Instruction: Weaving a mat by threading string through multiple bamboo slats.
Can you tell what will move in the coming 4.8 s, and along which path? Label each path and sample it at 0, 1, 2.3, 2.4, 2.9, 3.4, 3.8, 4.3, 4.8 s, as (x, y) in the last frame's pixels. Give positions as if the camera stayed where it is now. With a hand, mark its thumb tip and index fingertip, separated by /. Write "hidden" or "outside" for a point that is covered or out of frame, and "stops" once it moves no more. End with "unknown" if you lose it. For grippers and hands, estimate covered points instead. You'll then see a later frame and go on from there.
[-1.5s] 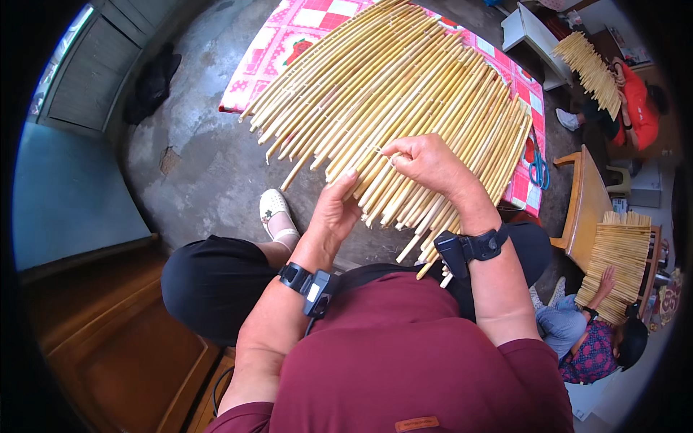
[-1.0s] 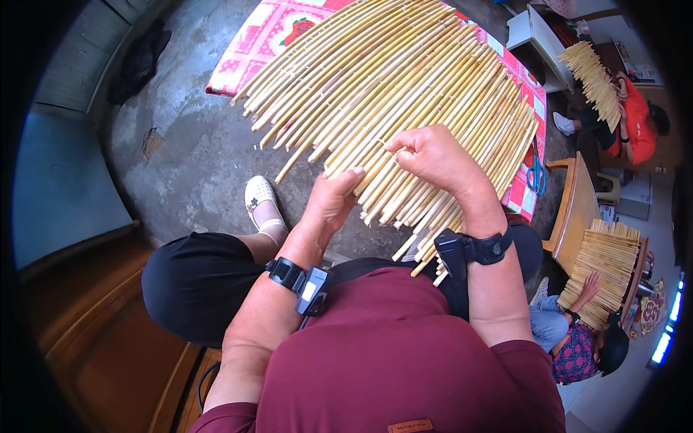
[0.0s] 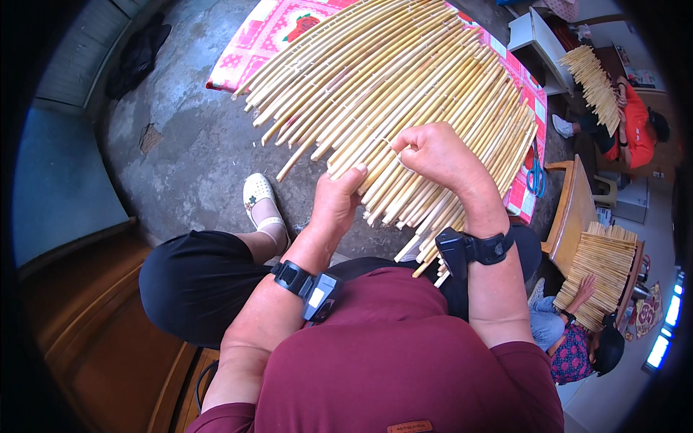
bamboo slat mat: (397, 103) (392, 99) (591, 74) (492, 72) (398, 93) (424, 100) (414, 100) (407, 101) (397, 98)
white string with needle: (389, 144) hidden hidden hidden hidden hidden hidden (412, 164) (493, 151)
left hand: (365, 165)/(365, 152) (367, 164)/(366, 147) (481, 227)/(517, 180) (467, 213)/(493, 183) (413, 199)/(426, 177) (388, 166)/(398, 158) (383, 170)/(396, 148) (384, 175)/(399, 151) (379, 176)/(400, 150)
right hand: (406, 150)/(395, 145) (395, 137)/(392, 137) (508, 173)/(500, 133) (454, 171)/(461, 142) (394, 185)/(395, 169) (393, 215)/(388, 206) (419, 237)/(410, 232) (416, 163)/(424, 162) (485, 149)/(492, 150)

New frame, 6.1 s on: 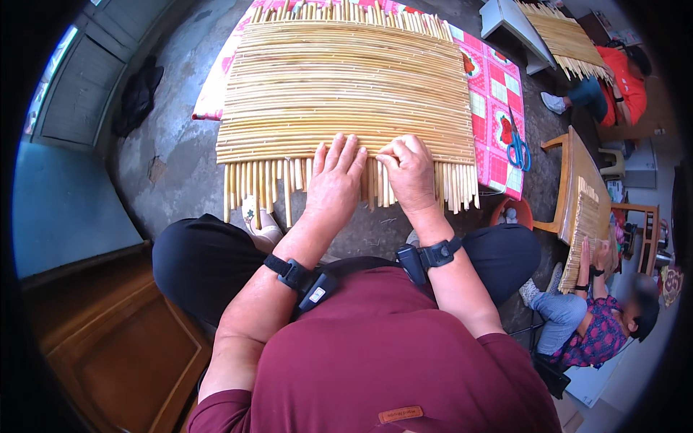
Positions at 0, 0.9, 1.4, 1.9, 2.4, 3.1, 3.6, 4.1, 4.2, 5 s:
bamboo slat mat: (349, 97) (352, 97) (345, 97) (346, 96) (361, 89) (361, 68) stops
white string with needle: (376, 156) (409, 125) (412, 151) (418, 134) (428, 128) (432, 104) (428, 123) (375, 112) (382, 109) (380, 115)
left hand: (351, 172)/(362, 148) (350, 171)/(360, 145) (349, 172)/(361, 147) (373, 253)/(364, 248) (352, 137)/(348, 108) (369, 105)/(352, 79) (362, 105)/(348, 80) (353, 88)/(331, 69) (354, 88)/(332, 69) (358, 86)/(338, 65)
right hand: (379, 155)/(386, 153) (430, 112)/(431, 119) (464, 136)/(456, 134) (421, 141)/(421, 117) (399, 152)/(406, 151) (391, 125)/(393, 124) (388, 141)/(392, 140) (381, 105)/(371, 114) (386, 98)/(378, 108) (389, 93)/(389, 101)

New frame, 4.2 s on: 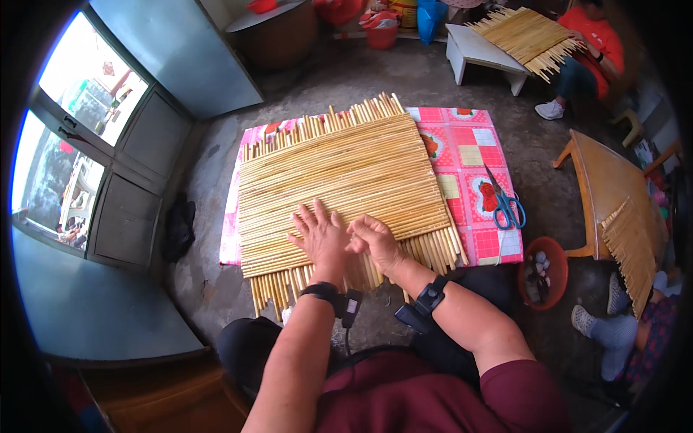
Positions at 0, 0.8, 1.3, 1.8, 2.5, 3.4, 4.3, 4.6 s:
bamboo slat mat: (338, 195) (334, 196) (336, 193) (328, 195) (331, 195) (336, 202) (338, 207) (347, 210)
white string with needle: (351, 234) (349, 240) (359, 230) (367, 238) (367, 237) (362, 232) (355, 244) (368, 241)
left hand: (336, 212)/(315, 199) (338, 209)/(318, 195) (337, 207)/(315, 193) (297, 205)/(264, 190) (245, 235)/(248, 239) (318, 249)/(318, 234) (339, 263)/(345, 244) (338, 280)/(346, 268)
right hand: (351, 223)/(348, 234) (352, 219)/(353, 227) (356, 212)/(357, 223) (364, 216)/(365, 225) (363, 215)/(364, 225) (357, 207)/(357, 217) (357, 214)/(358, 227) (382, 203)/(378, 211)

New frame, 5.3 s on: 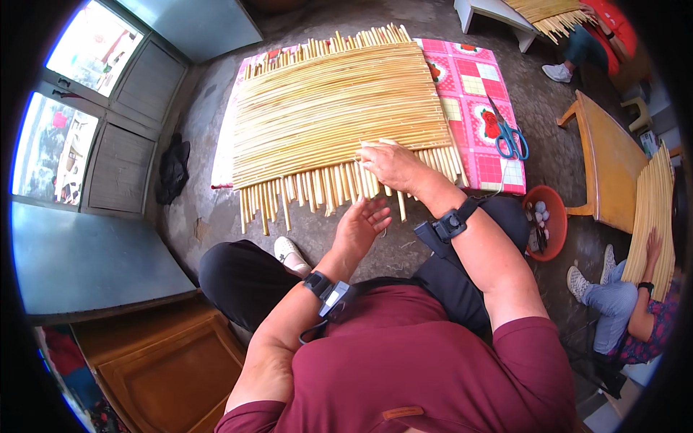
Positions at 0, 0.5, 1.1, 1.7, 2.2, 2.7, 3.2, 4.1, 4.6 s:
bamboo slat mat: (339, 113) (335, 115) (330, 116) (342, 107) (343, 107) (349, 99) (336, 101) (320, 104) (326, 104)
white string with needle: (364, 149) (363, 150) (365, 152) (372, 137) (366, 134) (361, 131) hidden hidden hidden
left hand: (359, 195)/(372, 195) (367, 191)/(369, 194) (289, 163)/(278, 147) (291, 124)/(278, 112) (323, 126)/(302, 118) (283, 142)/(270, 129) (302, 183)/(308, 161) (309, 183)/(312, 166) (305, 186)/(306, 171)
right hand: (363, 163)/(362, 154) (368, 166)/(360, 156) (369, 167)/(363, 159) (371, 154)/(369, 148) (362, 158)/(360, 151) (351, 152)/(350, 148) (324, 180)/(322, 178) (324, 177)/(323, 173) (315, 180)/(319, 174)

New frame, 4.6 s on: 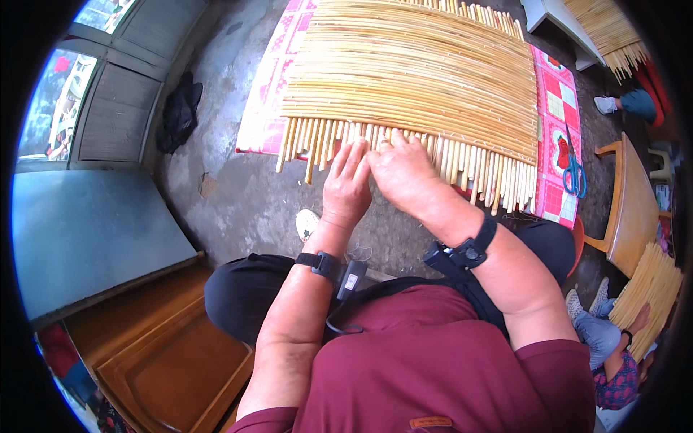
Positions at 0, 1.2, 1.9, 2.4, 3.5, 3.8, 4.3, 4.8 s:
bamboo slat mat: (416, 80) (423, 77) (433, 78) (437, 83) (437, 85) (449, 86) (447, 80) (453, 83)
white string with needle: hidden hidden hidden hidden (416, 155) (442, 158) (469, 152) (500, 152)
left hand: (362, 170)/(368, 153) (358, 172)/(366, 149) (367, 167)/(374, 147) (366, 172)/(375, 145) (370, 176)/(380, 149) (368, 141)/(369, 122) (420, 115)/(409, 84) (407, 111)/(388, 78)
right hand: (379, 166)/(382, 159) (385, 177)/(381, 167) (376, 185)/(378, 177) (392, 191)/(392, 186) (403, 205)/(403, 202) (467, 185)/(462, 185) (514, 154)/(504, 154) (561, 153)/(566, 142)

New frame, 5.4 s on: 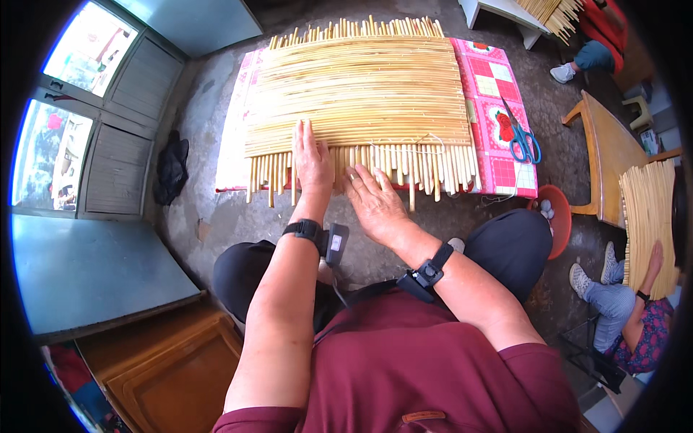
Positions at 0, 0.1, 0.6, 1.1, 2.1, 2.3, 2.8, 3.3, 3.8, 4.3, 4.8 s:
bamboo slat mat: (360, 97) (359, 97) (348, 100) (345, 99) (344, 100) (342, 99) (347, 101) (365, 102) (366, 102) (361, 114) (354, 116)
white string with needle: (414, 144) (414, 144) (414, 144) (414, 144) (414, 144) (414, 144) (414, 144) (414, 144) (414, 144) (414, 144) (412, 173)
left hand: (327, 138)/(306, 120) (336, 157)/(320, 135) (339, 194)/(329, 170) (334, 199)/(330, 177) (305, 187)/(306, 166) (306, 186)/(306, 166) (308, 192)/(306, 167) (306, 195)/(304, 168) (295, 200)/(296, 172) (292, 218)/(288, 187) (331, 210)/(338, 213)
right hand: (359, 201)/(347, 176) (362, 200)/(349, 175) (355, 201)/(344, 170) (350, 189)/(338, 165) (339, 188)/(315, 163) (336, 186)/(315, 163) (334, 191)/(314, 163) (326, 207)/(315, 172) (353, 215)/(339, 207) (420, 167)/(414, 149) (430, 150)/(434, 149)

